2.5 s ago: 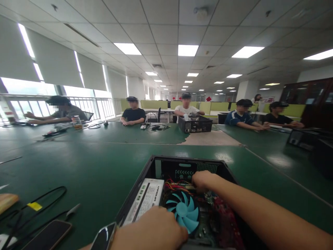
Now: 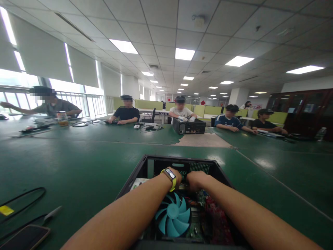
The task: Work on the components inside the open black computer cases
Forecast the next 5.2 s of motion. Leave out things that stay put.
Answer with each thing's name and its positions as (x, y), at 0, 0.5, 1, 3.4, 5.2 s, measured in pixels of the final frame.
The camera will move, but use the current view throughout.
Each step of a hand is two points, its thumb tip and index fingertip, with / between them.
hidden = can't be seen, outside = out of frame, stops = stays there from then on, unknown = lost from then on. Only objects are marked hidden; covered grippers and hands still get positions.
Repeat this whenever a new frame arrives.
black computer case with turquoise fan: (182, 207) (188, 198) (194, 188) hidden hidden
left hand: (177, 194)/(178, 186) (173, 233)/(180, 205) (156, 203)/(162, 191) (143, 217)/(142, 221) (175, 183)/(175, 184)

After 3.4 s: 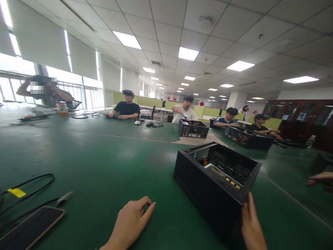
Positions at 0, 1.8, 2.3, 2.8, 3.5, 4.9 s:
black computer case with yellow-labelled power supply: (216, 184) hidden hidden hidden hidden (293, 188)
left hand: (154, 203)/(151, 207) (180, 176)/(179, 177) unknown
right hand: (239, 199)/(246, 188) (195, 174)/(189, 171) unknown

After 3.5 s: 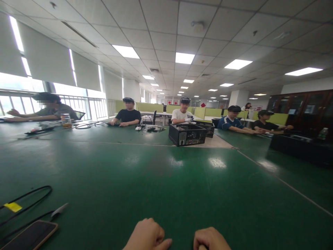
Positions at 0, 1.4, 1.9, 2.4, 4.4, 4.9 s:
black computer case with yellow-labelled power supply: hidden (305, 190) (213, 189) (226, 227) (218, 233) (218, 233)
red graphics card: hidden hidden (229, 168) (229, 168) outside outside
left hand: (170, 240)/(154, 249) (170, 238)/(155, 245) (154, 191)/(135, 205) (210, 181)/(203, 181) (209, 198)/(208, 207) (215, 212)/(218, 201)

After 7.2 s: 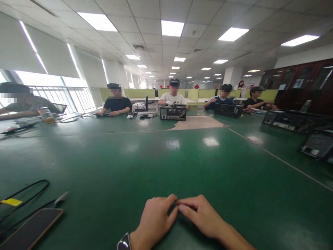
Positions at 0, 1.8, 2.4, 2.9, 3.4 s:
black open-frame computer case with black fan: hidden (229, 141) (220, 138) (218, 171) (184, 213)
left hand: (177, 209)/(178, 207) (169, 199)/(171, 195) (168, 202)/(169, 200) (188, 147)/(185, 148) (170, 185)/(176, 180)
right hand: (181, 208)/(177, 216) (268, 160)/(268, 150) (216, 130)/(224, 136) (226, 173)/(233, 173) (204, 208)/(205, 205)

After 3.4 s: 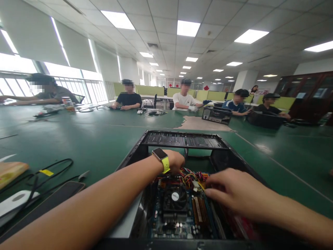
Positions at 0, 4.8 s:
left hand: (176, 175)/(181, 172) (177, 169)/(173, 163)
right hand: (205, 195)/(206, 195) (200, 174)/(200, 171)

